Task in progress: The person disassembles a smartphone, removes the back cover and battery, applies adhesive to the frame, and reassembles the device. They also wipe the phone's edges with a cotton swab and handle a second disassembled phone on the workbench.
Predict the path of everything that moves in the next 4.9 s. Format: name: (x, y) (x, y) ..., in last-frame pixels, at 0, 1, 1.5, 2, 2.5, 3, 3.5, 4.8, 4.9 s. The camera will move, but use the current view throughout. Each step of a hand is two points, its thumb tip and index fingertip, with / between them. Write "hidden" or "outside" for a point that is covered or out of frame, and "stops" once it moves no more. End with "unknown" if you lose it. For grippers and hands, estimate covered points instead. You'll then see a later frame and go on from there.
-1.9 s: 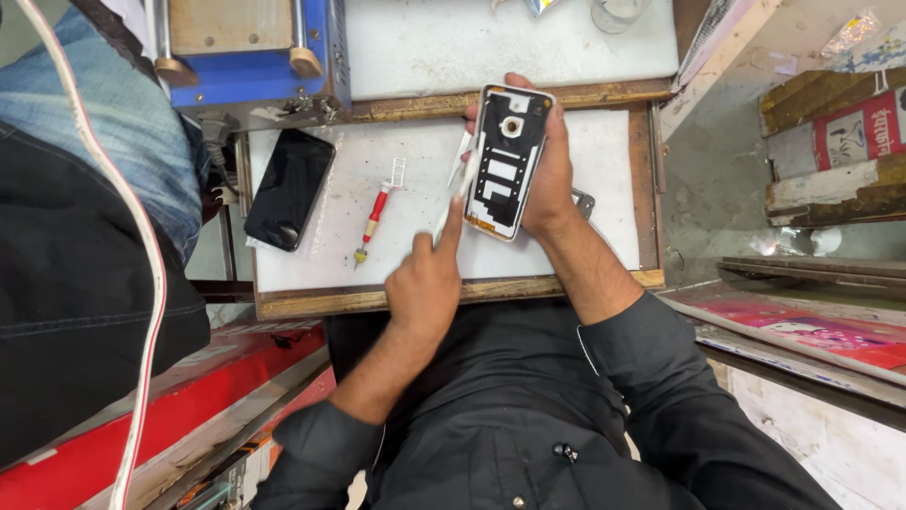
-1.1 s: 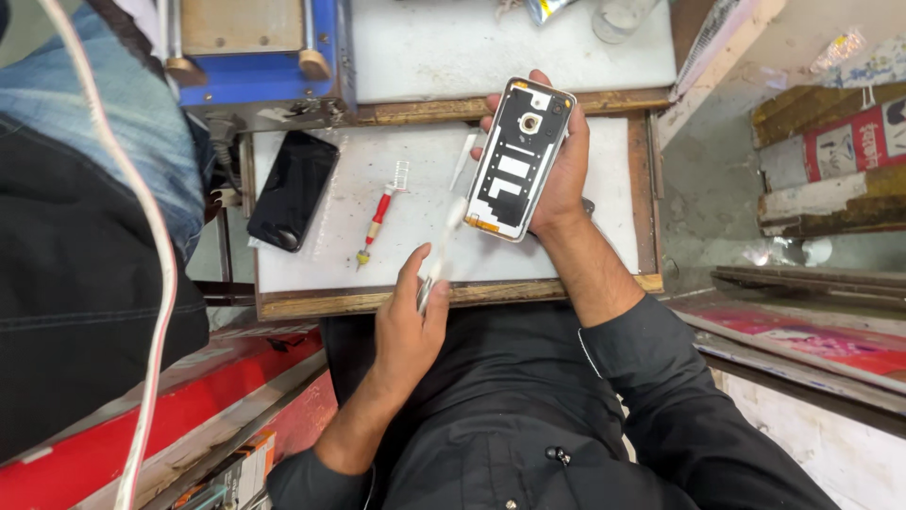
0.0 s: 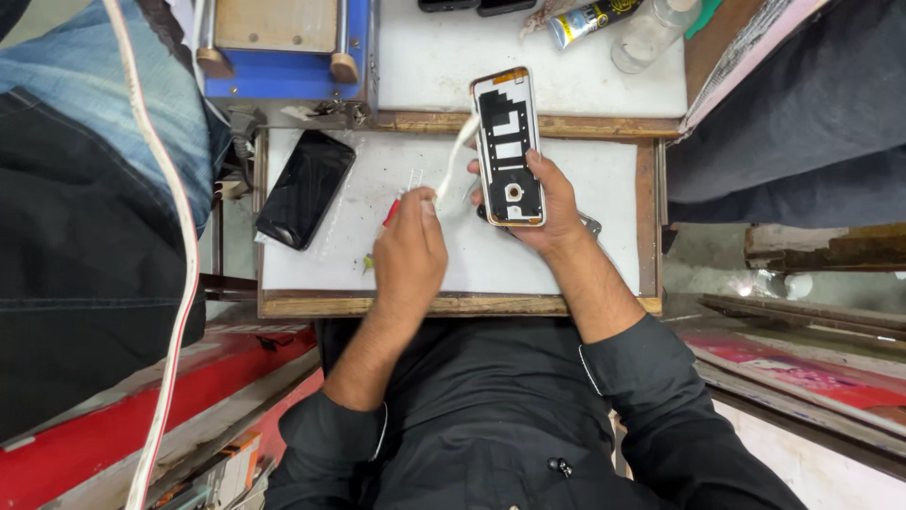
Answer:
white phone back cover: (508, 147) (547, 140) (588, 174) (568, 166) (558, 177) (558, 167) (551, 173) (548, 166) (537, 170)
white toothbrush: (449, 173) (501, 213) (500, 258) (525, 269) (514, 261) (522, 266) (547, 252) (383, 212) (363, 207)
left hand: (429, 200)/(425, 180) (483, 279)/(487, 220) (487, 302)/(491, 253) (520, 312)/(514, 260) (524, 315)/(513, 265) (507, 315)/(510, 260) (507, 308)/(526, 256) (370, 251)/(364, 219) (356, 244)/(347, 213)
right hand: (528, 147)/(479, 128) (565, 135)/(522, 108) (602, 170)/(565, 119) (547, 201)/(573, 128) (544, 204)/(570, 131) (601, 159)/(548, 120) (599, 161)/(538, 125) (590, 154)/(527, 126) (578, 156)/(514, 132)

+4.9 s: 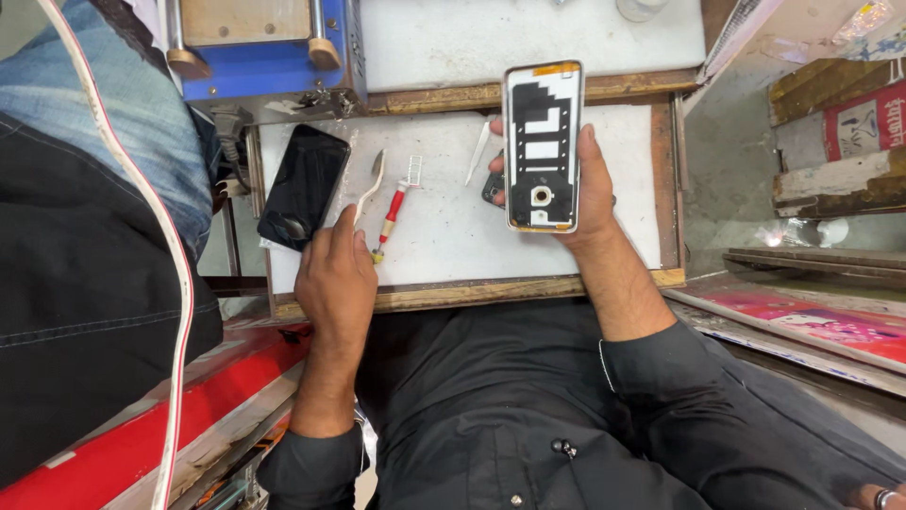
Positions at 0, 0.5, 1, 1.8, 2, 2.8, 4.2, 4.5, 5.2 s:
white phone back cover: (542, 147) (467, 251) (415, 192) (424, 178) stops
opened dark phone body: (494, 190) (494, 190) (532, 193) (530, 187) (534, 189) (536, 188) (528, 190) (526, 199) (524, 217)
phone battery: (552, 207) (552, 207) (542, 198) (520, 209) (525, 209) (528, 207) (520, 209) (517, 215) (507, 227)
red screwdriver: (391, 218) (391, 218) (391, 218) (391, 218) (391, 218) (409, 216) (417, 237) stops
left hand: (362, 235)/(350, 204) (406, 243)/(404, 224) (408, 244)/(375, 207) (361, 235)/(346, 223) (382, 242)/(362, 223) (412, 240)/(406, 233) (505, 231)/(492, 213) (492, 227)/(494, 205) (389, 242)/(383, 224)
right hand: (588, 126)/(518, 104) (495, 203)/(453, 207) (539, 228)/(537, 157) (542, 193)/(539, 167) (545, 196)/(539, 169) (544, 195)/(539, 170) (537, 197)/(531, 175) (553, 195)/(580, 149) (508, 253)/(508, 215)

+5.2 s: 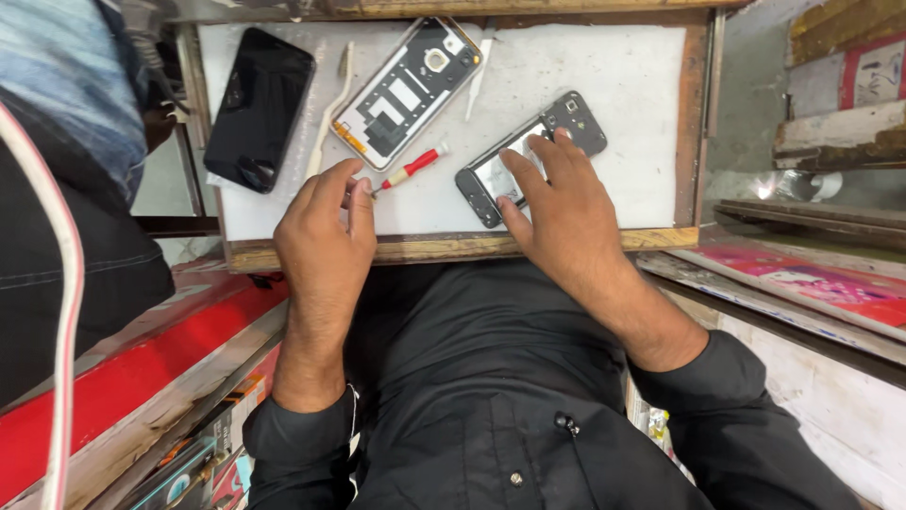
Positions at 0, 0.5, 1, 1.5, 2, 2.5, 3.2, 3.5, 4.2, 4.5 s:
phone battery: (511, 170) (515, 169) (515, 169) (515, 169) (515, 169) (515, 169) (511, 171) (553, 142) (590, 129) (600, 124)
flat metal pry tool: (478, 76) (482, 60) (394, 202) (458, 176) (448, 185) (439, 193) (436, 189) (438, 176) (492, 91) (494, 118)
left hand: (366, 184)/(358, 161) (469, 115)/(463, 107) (381, 180)/(377, 174) (455, 165)/(466, 162) (471, 176)/(470, 172) (426, 186)/(452, 185) (436, 176)/(466, 171) (426, 171)/(455, 165) (466, 112)/(465, 87) (502, 140)/(499, 100)
right hand: (505, 201)/(507, 155) (491, 201)/(492, 146) (523, 203)/(525, 149) (504, 206)/(513, 154) (496, 215)/(508, 147) (499, 201)/(506, 132) (499, 192)/(501, 125) (556, 153)/(554, 98) (576, 137)/(585, 97) (608, 130)/(607, 90)

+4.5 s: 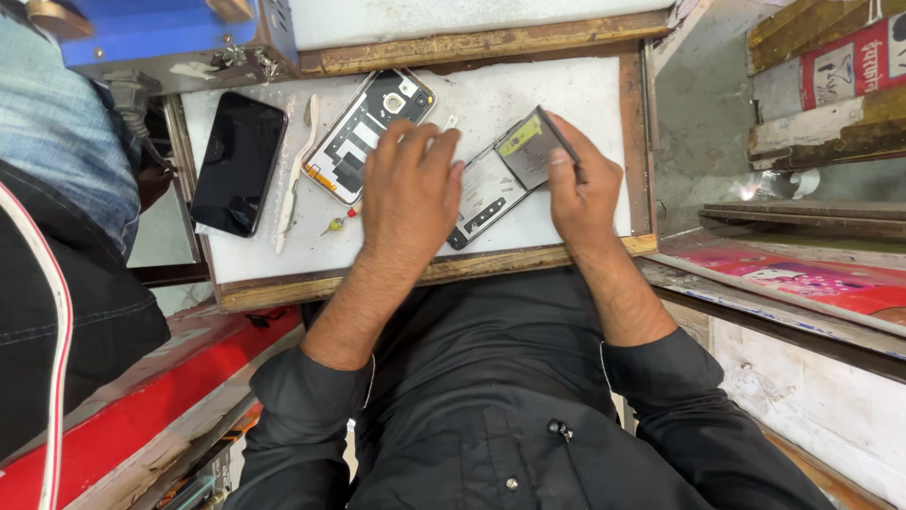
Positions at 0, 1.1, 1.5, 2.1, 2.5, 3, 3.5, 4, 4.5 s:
phone battery: (537, 147) (506, 179) (524, 159) (536, 156) (532, 155) (520, 155) stops
glue tube: hidden hidden hidden outside outside (354, 248) (323, 261) stops
left hand: (461, 169)/(452, 133) (486, 191)/(493, 148) outside outside outside (334, 281)/(321, 239) (409, 233)/(400, 213) (409, 235)/(394, 212) (414, 224)/(404, 206)
right hand: (554, 151)/(550, 116) (501, 209)/(507, 137) (518, 170)/(509, 117) (518, 167)/(513, 110) (526, 162)/(521, 109) (524, 163)/(520, 110) (529, 161)/(521, 110) (527, 165)/(518, 114) (524, 173)/(516, 114)

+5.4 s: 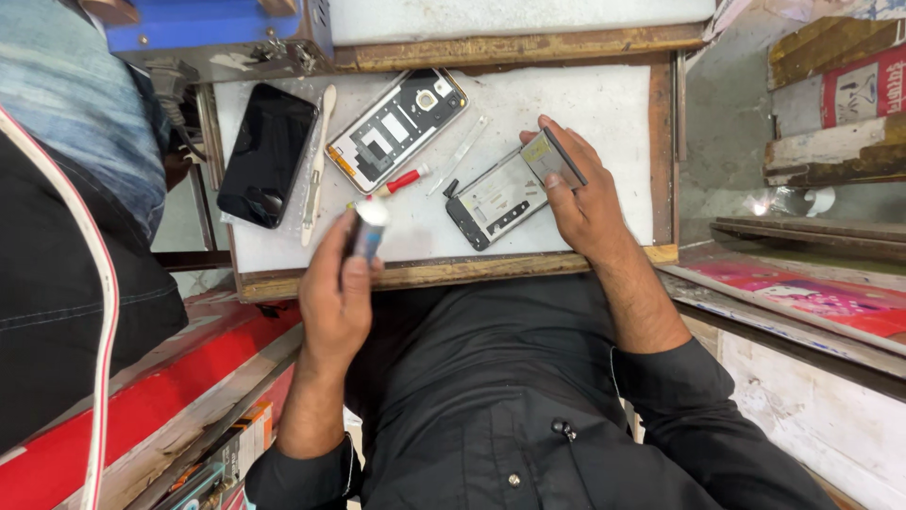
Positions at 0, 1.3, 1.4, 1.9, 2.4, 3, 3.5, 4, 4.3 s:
glue tube: (367, 234) (474, 190) (470, 189) (456, 198) (457, 201) (441, 205) (435, 214) (422, 220) (427, 221)
left hand: (373, 253)/(358, 215) (467, 206)/(453, 182) (466, 205)/(453, 181) (453, 213)/(437, 190) (451, 216)/(435, 194) (435, 221)/(416, 198) (428, 226)/(411, 205) (415, 233)/(396, 210) (421, 235)/(401, 213)

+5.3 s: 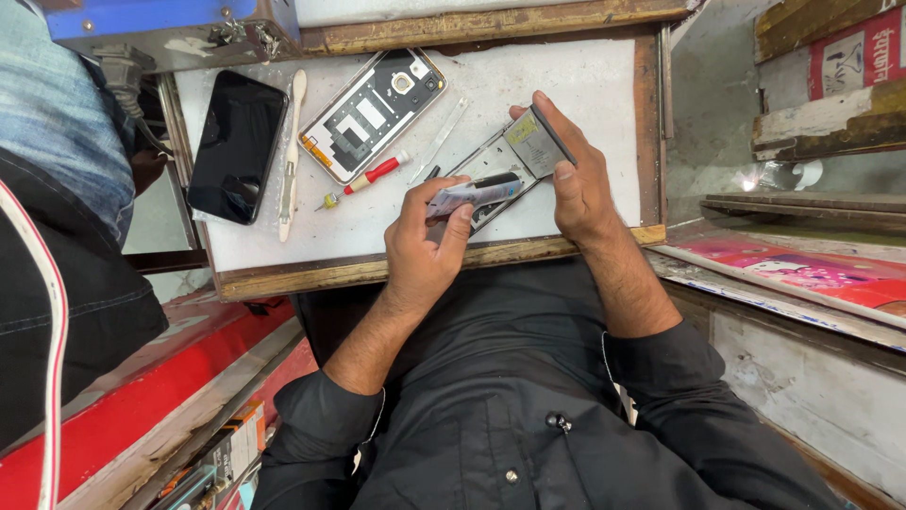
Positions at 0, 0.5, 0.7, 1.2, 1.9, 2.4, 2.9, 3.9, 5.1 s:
phone battery: (538, 142) (538, 140) (539, 140) (531, 120) (532, 114) stops
glue tube: (474, 193) (467, 194) (443, 200) (435, 206) (445, 193) (426, 202) (432, 202) (415, 209) (428, 202)
left hand: (467, 207)/(450, 180) (456, 211)/(440, 184) (436, 214)/(418, 189) (428, 223)/(409, 194) (435, 207)/(418, 178) (415, 215)/(398, 189) (419, 216)/(402, 190) (407, 223)/(388, 199) (417, 211)/(399, 186)
right hand: (562, 163)/(540, 97) (564, 159)/(540, 98) (564, 159)/(538, 100) (538, 133)/(515, 67) (547, 123)/(512, 69) (542, 126)/(510, 71) (536, 124)/(507, 67) (536, 132)/(512, 69) (537, 136)/(511, 69)

